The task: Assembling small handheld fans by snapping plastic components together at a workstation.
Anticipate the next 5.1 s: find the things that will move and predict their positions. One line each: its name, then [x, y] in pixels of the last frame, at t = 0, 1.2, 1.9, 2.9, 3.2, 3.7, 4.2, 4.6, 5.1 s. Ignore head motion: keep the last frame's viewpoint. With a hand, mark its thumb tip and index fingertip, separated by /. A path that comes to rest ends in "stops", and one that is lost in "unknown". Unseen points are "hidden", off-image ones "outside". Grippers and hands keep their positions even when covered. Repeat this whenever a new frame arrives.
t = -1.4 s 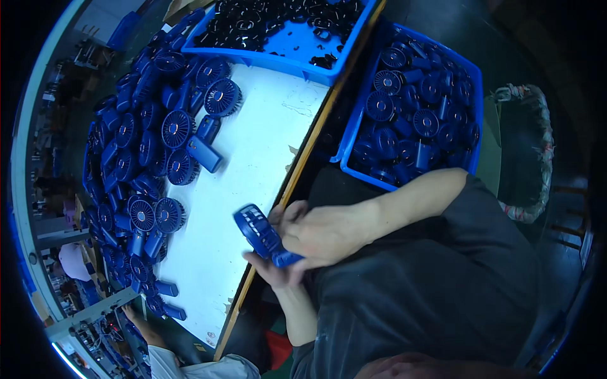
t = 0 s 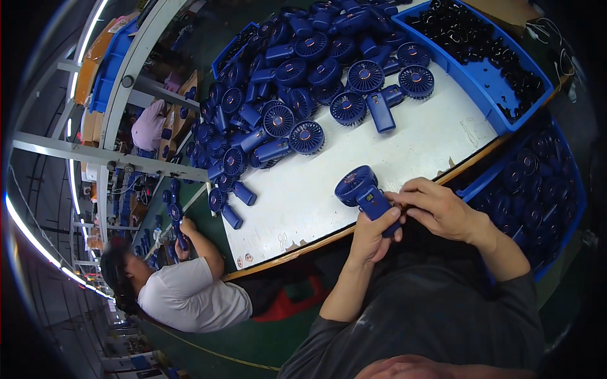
blue handheld fan: [364, 191] [538, 209] [541, 240] stops
blue handheld fan: hidden hidden [232, 201] [400, 219] [421, 192] [394, 199] [381, 190] [399, 184] [418, 203]
left hand: [397, 209]/[396, 197] [243, 182]/[227, 182] [234, 186]/[232, 194] [364, 192]/[395, 189] [417, 231]/[420, 200] [401, 232]/[400, 212] [393, 215]/[390, 199] [412, 201]/[408, 180] [417, 224]/[418, 208]
right hand: [411, 212]/[397, 195] [518, 224]/[518, 223] [516, 263]/[509, 271] [394, 258]/[405, 241] [457, 185]/[459, 179] [498, 76]/[498, 73] [493, 66]/[490, 62] [428, 193]/[415, 184] [420, 211]/[415, 196]

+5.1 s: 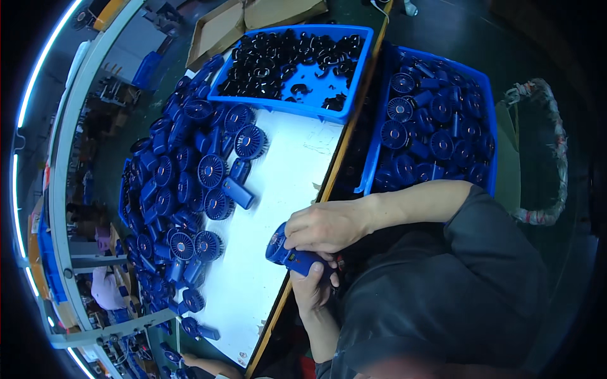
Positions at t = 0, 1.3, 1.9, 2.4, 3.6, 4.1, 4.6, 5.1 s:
blue handheld fan: [290, 253] [296, 246] [438, 127] [442, 110] stops
blue handheld fan: [192, 301] [192, 301] [192, 301] [192, 301] [223, 312] [266, 292] [253, 280] [256, 275]
left hand: [313, 261]/[312, 245] [274, 260]/[294, 231] [346, 248]/[308, 216] [237, 291]/[216, 288] [213, 330]/[220, 307] [256, 309]/[258, 276] [301, 284]/[286, 263] [292, 254]/[280, 247]
right hand: [304, 252]/[290, 245] [308, 270]/[292, 253] [428, 146]/[425, 153] [411, 165]/[407, 165] [317, 260]/[290, 244] [318, 294]/[299, 280] [280, 101]/[283, 95] [275, 178]/[275, 173]

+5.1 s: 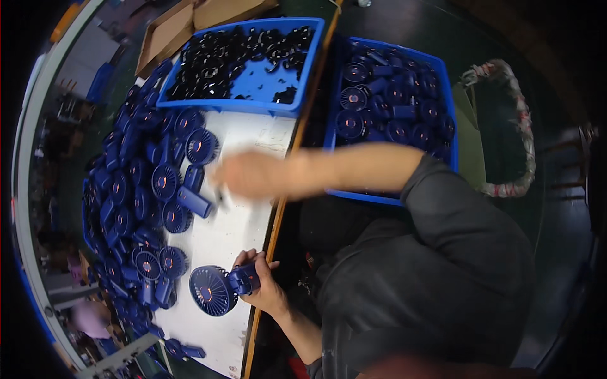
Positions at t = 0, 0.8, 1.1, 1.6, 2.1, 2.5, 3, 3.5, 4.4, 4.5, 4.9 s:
blue handheld fan: [223, 287] [280, 255] [280, 236] [419, 59] [428, 63] [432, 62] [441, 64] hidden hidden hidden hidden
blue handheld fan: hidden hidden hidden hidden hidden hidden [174, 339] [193, 347] [257, 296] [255, 299] [256, 289]
small black plastic clip: [218, 194] [245, 267] hidden hidden hidden hidden hidden hidden hidden hidden hidden
left hand: [257, 259]/[244, 253] [242, 277]/[260, 246] [244, 263]/[251, 235] [208, 297]/[182, 300] [202, 328]/[191, 336] [195, 333]/[183, 331] [185, 335]/[183, 347] [198, 346]/[192, 358] [236, 312]/[220, 302] [234, 318]/[218, 307] [226, 303]/[234, 279]
right hand: [230, 181]/[229, 176] [261, 269]/[251, 261] [274, 272]/[255, 254] [415, 75]/[422, 67] [438, 74]/[438, 66] [437, 72]/[438, 65] [332, 204]/[323, 201] [310, 240]/[300, 236] [266, 295]/[244, 289] [269, 299]/[255, 294] [281, 312]/[270, 296]

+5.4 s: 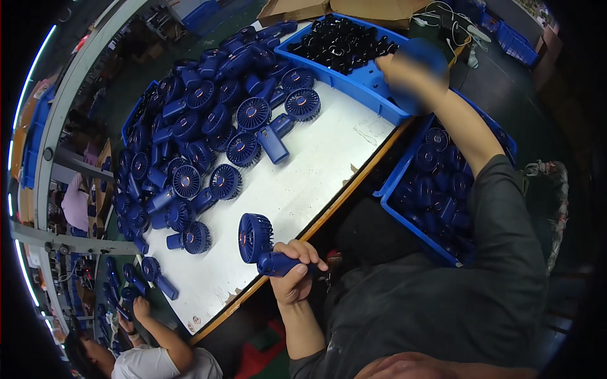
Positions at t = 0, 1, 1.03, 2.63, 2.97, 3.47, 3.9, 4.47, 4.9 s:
blue handheld fan: [264, 249] [286, 245] [284, 244] [490, 150] [467, 127] [451, 124] hidden hidden hidden
left hand: [305, 269]/[296, 251] [292, 254]/[311, 231] [284, 253]/[308, 230] [327, 259]/[317, 245] [275, 269]/[268, 258] [238, 290]/[229, 284] [190, 284]/[168, 288] [171, 273]/[154, 283] [186, 275]/[179, 275]
right hand: [385, 73]/[380, 68] [303, 244]/[290, 233] [302, 245]/[288, 234] [485, 163]/[493, 162] [477, 143]/[478, 129] [471, 127]/[464, 116] [444, 143]/[442, 131] [390, 207]/[382, 199] [347, 251]/[334, 243]

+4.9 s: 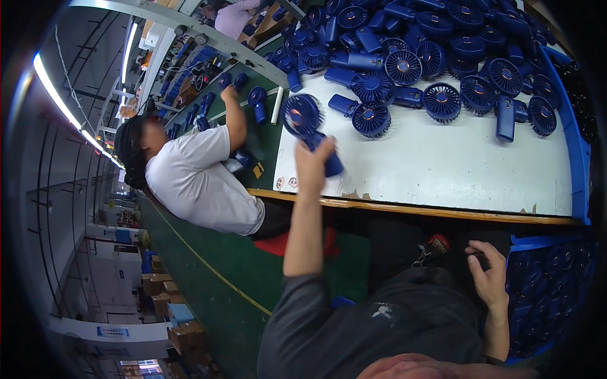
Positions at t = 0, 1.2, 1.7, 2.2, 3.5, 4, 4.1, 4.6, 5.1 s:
blue handheld fan: [309, 128] [418, 176] [410, 162] [411, 166] [422, 173] [427, 170] [430, 169] [429, 169] [445, 166]
small black plastic clip: hidden hidden hidden hidden hidden hidden [589, 138] [466, 203] [453, 186]
left hand: [333, 141]/[322, 135] [436, 241]/[442, 227] [433, 222]/[436, 209] [436, 221]/[439, 206] [448, 218]/[449, 204] [453, 215]/[454, 202] [458, 216]/[457, 202] [462, 207]/[458, 190] [440, 183]/[467, 186]

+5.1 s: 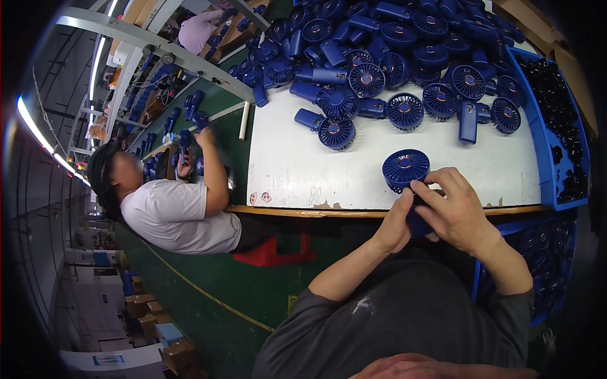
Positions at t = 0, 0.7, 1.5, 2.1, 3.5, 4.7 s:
blue handheld fan: [408, 178] [488, 189] [541, 253] stops
blue handheld fan: [331, 130] [331, 130] [331, 130] [316, 126] [420, 201] [408, 177]
left hand: [405, 190]/[432, 189] [450, 222]/[440, 181] [430, 222]/[434, 201] [311, 119]/[289, 113] [379, 197]/[406, 168] [434, 223]/[436, 203]
right hand: [424, 210]/[418, 183] [455, 209]/[450, 193] [531, 260]/[531, 269] [458, 243]/[458, 238] [432, 238]/[440, 209] [552, 155]/[553, 150]

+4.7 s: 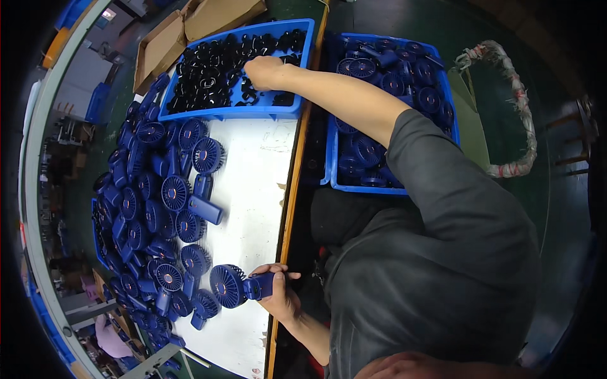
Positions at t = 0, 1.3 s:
blue handheld fan: [237, 286] [280, 257]
left hand: [281, 272]/[265, 265] [272, 273]/[291, 243]
right hand: [261, 83]/[259, 79] [291, 267]/[276, 258]

